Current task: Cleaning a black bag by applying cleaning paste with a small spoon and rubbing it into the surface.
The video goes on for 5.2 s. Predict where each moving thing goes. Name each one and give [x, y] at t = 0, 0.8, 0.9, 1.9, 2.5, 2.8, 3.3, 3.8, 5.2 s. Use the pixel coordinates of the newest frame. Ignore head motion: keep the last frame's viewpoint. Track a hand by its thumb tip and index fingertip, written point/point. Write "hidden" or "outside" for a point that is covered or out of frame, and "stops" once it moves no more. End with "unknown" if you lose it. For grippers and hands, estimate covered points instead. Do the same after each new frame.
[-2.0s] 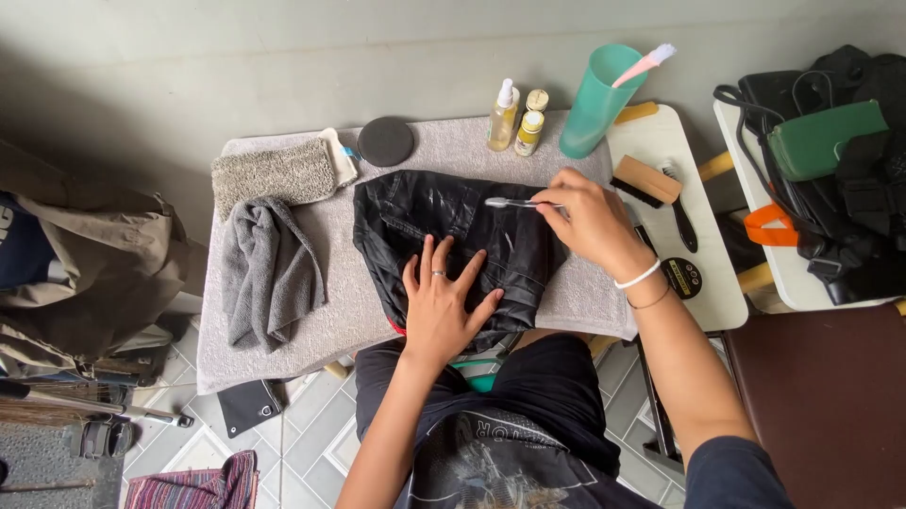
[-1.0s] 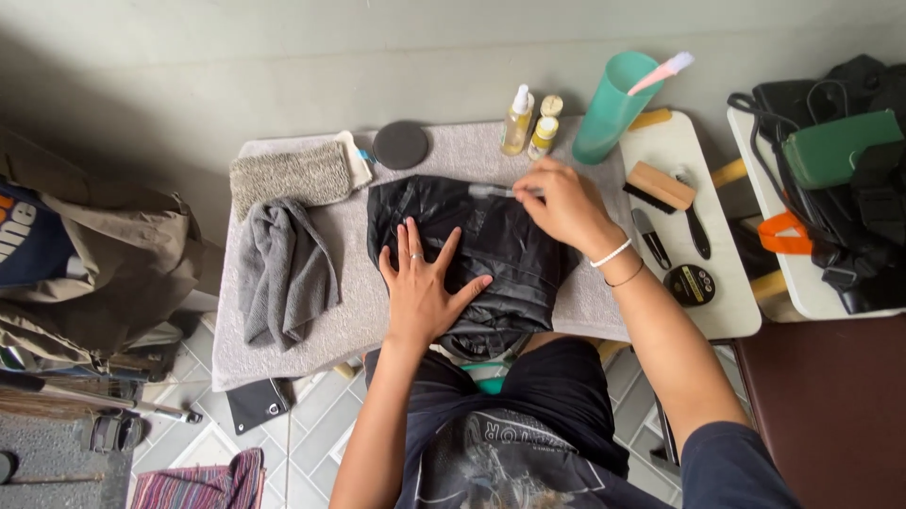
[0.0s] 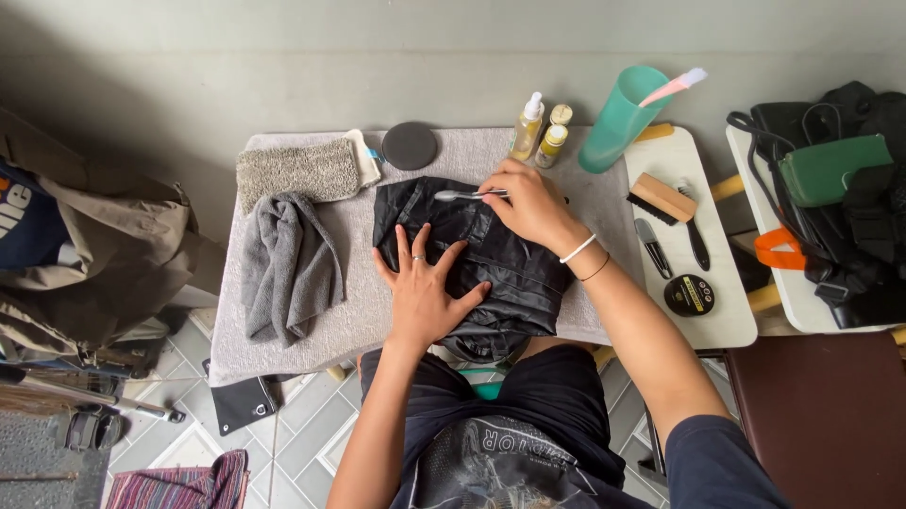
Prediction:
clear toothbrush: [483, 195] [467, 183] [473, 181] [507, 209] [549, 230] [563, 272] [583, 260] [586, 268] [605, 268]
left hand: [488, 285]/[463, 244] [479, 279]/[455, 238] [479, 280]/[455, 238] [486, 287]/[454, 250] [480, 285]/[462, 248] [486, 270]/[460, 254] [528, 255]/[507, 211] [535, 277]/[499, 206] [350, 247]/[295, 207]
right hand: [490, 199]/[484, 196] [475, 190]/[470, 189] [479, 187]/[475, 185] [516, 214]/[511, 210] [562, 234]/[557, 234] [581, 275]/[575, 274] [597, 266]/[589, 263] [599, 279]/[592, 268] [610, 274]/[616, 260]

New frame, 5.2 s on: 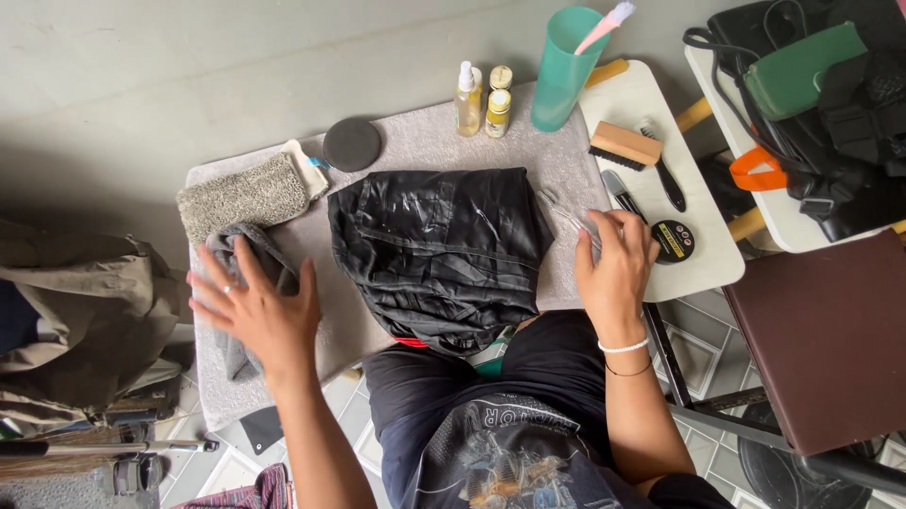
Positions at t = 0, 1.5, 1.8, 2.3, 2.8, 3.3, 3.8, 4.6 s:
black bag: [440, 254] [428, 261] [418, 255] [444, 261] [442, 265] [443, 267] [434, 267] [451, 244]
grey cloth: [243, 283] [471, 223] [456, 214] [385, 199] [381, 196] [407, 192] [467, 200] [393, 179]
left hand: [311, 262]/[242, 238] [500, 237]/[508, 211] [476, 224]/[484, 203] [402, 220]/[403, 201] [391, 215]/[390, 195] [424, 211]/[432, 186] [486, 216]/[500, 193] [405, 202]/[408, 172]
right hand: [582, 231]/[585, 215] [520, 228]/[519, 196] [514, 237]/[503, 203] [514, 239]/[493, 214] [514, 242]/[493, 215] [515, 245]/[494, 208] [515, 227]/[512, 201] [518, 217]/[522, 177]

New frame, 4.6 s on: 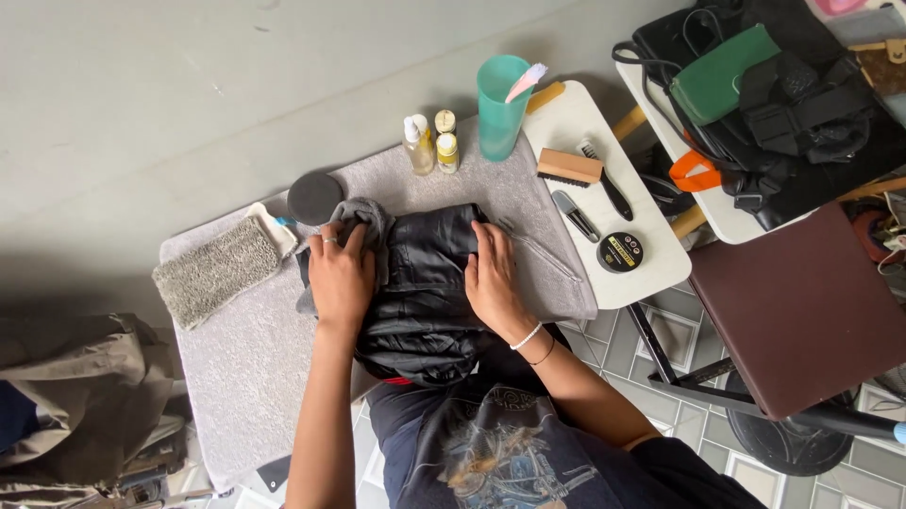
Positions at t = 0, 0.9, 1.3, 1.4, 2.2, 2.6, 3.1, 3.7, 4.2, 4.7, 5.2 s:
black bag: [415, 291] [399, 299] [411, 297] [411, 295] [412, 298] [403, 293] [386, 281] [401, 282] [334, 281] [348, 326] [373, 287]
grey cloth: [351, 238] [437, 245] [390, 240] [362, 231] [385, 274] [264, 308] [252, 299] stops
left hand: [367, 256]/[365, 229] [464, 257]/[470, 232] [403, 252]/[406, 234] [370, 251]/[371, 234] [408, 286]/[408, 265] [284, 312]/[269, 292] [514, 331]/[400, 265] [320, 275]/[318, 226] [222, 248]/[214, 251] [134, 376]/[120, 359] [205, 357]/[176, 337]
right hand: [473, 256]/[470, 220] [476, 263]/[472, 240] [472, 261]/[464, 242] [473, 260]/[464, 239] [471, 258]/[465, 233] [469, 262]/[475, 230] [430, 228]/[417, 211] [492, 257]/[491, 253] [496, 252]/[496, 238] [515, 208]/[508, 177] [446, 172]/[440, 149]

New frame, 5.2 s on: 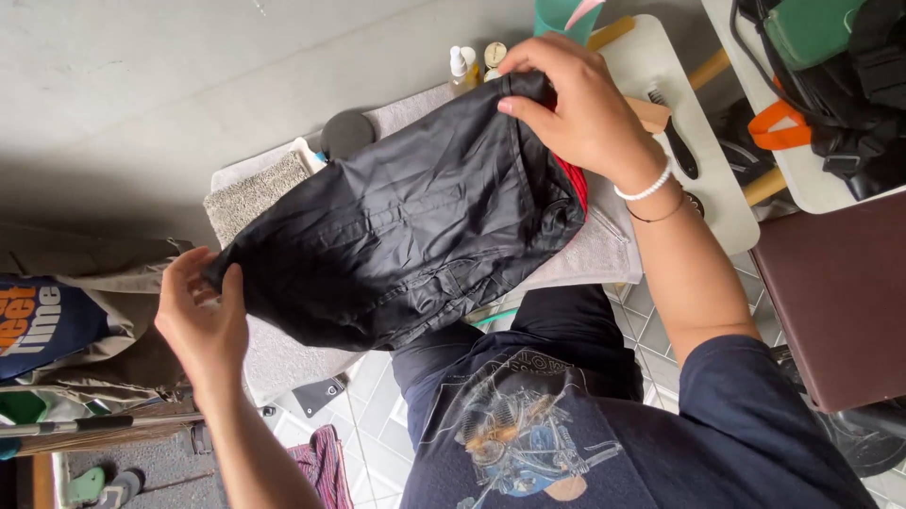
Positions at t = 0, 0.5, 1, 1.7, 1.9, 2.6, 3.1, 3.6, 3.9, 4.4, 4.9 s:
black bag: [408, 226] [408, 228] [412, 229] [429, 239] [425, 239] [431, 254] [416, 254] [446, 216] [455, 244] [458, 248] [451, 220]
left hand: [235, 275]/[207, 251] [343, 320]/[303, 322] [362, 355]/[336, 324] [430, 196]/[402, 148] [421, 199]/[413, 180] [407, 252]/[394, 246] [329, 214]/[312, 226] [346, 214]/[228, 176] [390, 283]/[362, 183] [355, 241]/[343, 219] [460, 221]/[415, 151]
right hand: [505, 105]/[503, 74] [515, 204]/[544, 175] [543, 201]/[556, 157] [488, 337]/[488, 341] [476, 337]/[472, 343] [469, 363]/[447, 353] [581, 236]/[515, 212] [546, 202]/[622, 128] [541, 228]/[541, 135] [549, 181]/[568, 146] [445, 183]/[448, 139]

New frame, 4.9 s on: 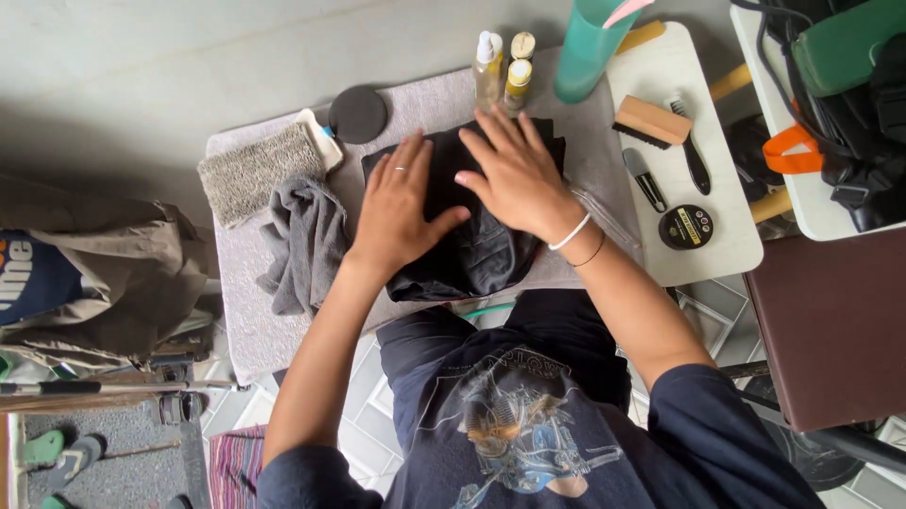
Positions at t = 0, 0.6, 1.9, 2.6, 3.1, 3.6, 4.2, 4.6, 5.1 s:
black bag: [460, 215] [461, 215] [476, 236] [474, 224] [468, 209] [464, 214] [470, 223] [474, 218] [472, 215]
pink brush: [623, 11] [623, 11] [623, 11] [623, 11] [623, 11] outside outside outside [719, 2]
left hand: [469, 216]/[429, 142] [482, 258]/[435, 165] [429, 212]/[395, 211] [492, 255]/[447, 201] [563, 253]/[543, 192] [561, 266]/[544, 209] [487, 225]/[446, 179] stops
right hand: [458, 177]/[464, 133] [450, 200]/[466, 140] [530, 228]/[563, 263] [601, 195]/[610, 177] [627, 137]/[628, 122] [629, 27]/[631, 27] outside outside outside

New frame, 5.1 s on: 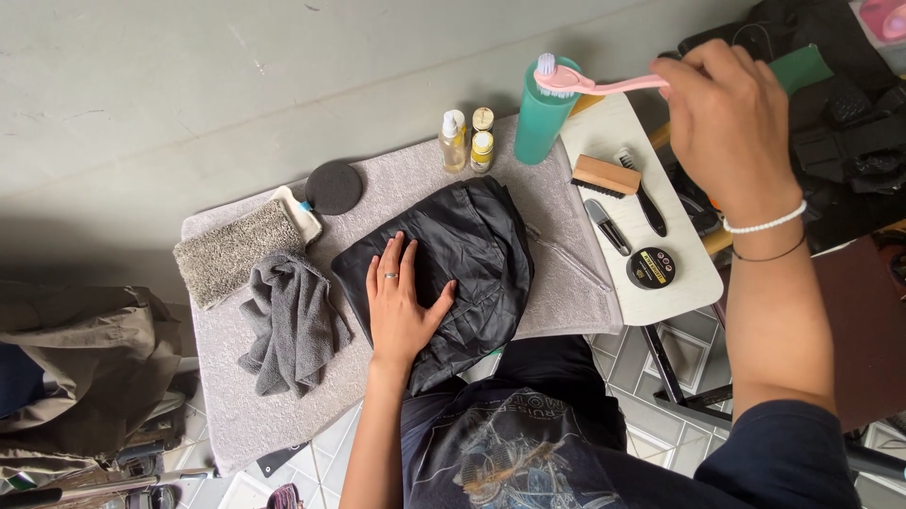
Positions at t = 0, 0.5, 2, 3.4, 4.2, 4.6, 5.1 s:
pink brush: [623, 85] [624, 84] [476, 240] [519, 257] [547, 260] [520, 263] [498, 249]
left hand: [453, 280]/[411, 241] [455, 283]/[412, 243] [437, 274]/[380, 246] [408, 278]/[382, 245] [408, 277]/[378, 247] [406, 277]/[381, 244] [395, 276]/[382, 246]
right hand: [714, 69]/[707, 66] [671, 90]/[654, 81] [506, 249]/[483, 238] [552, 265]/[534, 256] [581, 268]/[564, 252] [555, 270]/[534, 265] [529, 257]/[511, 247]

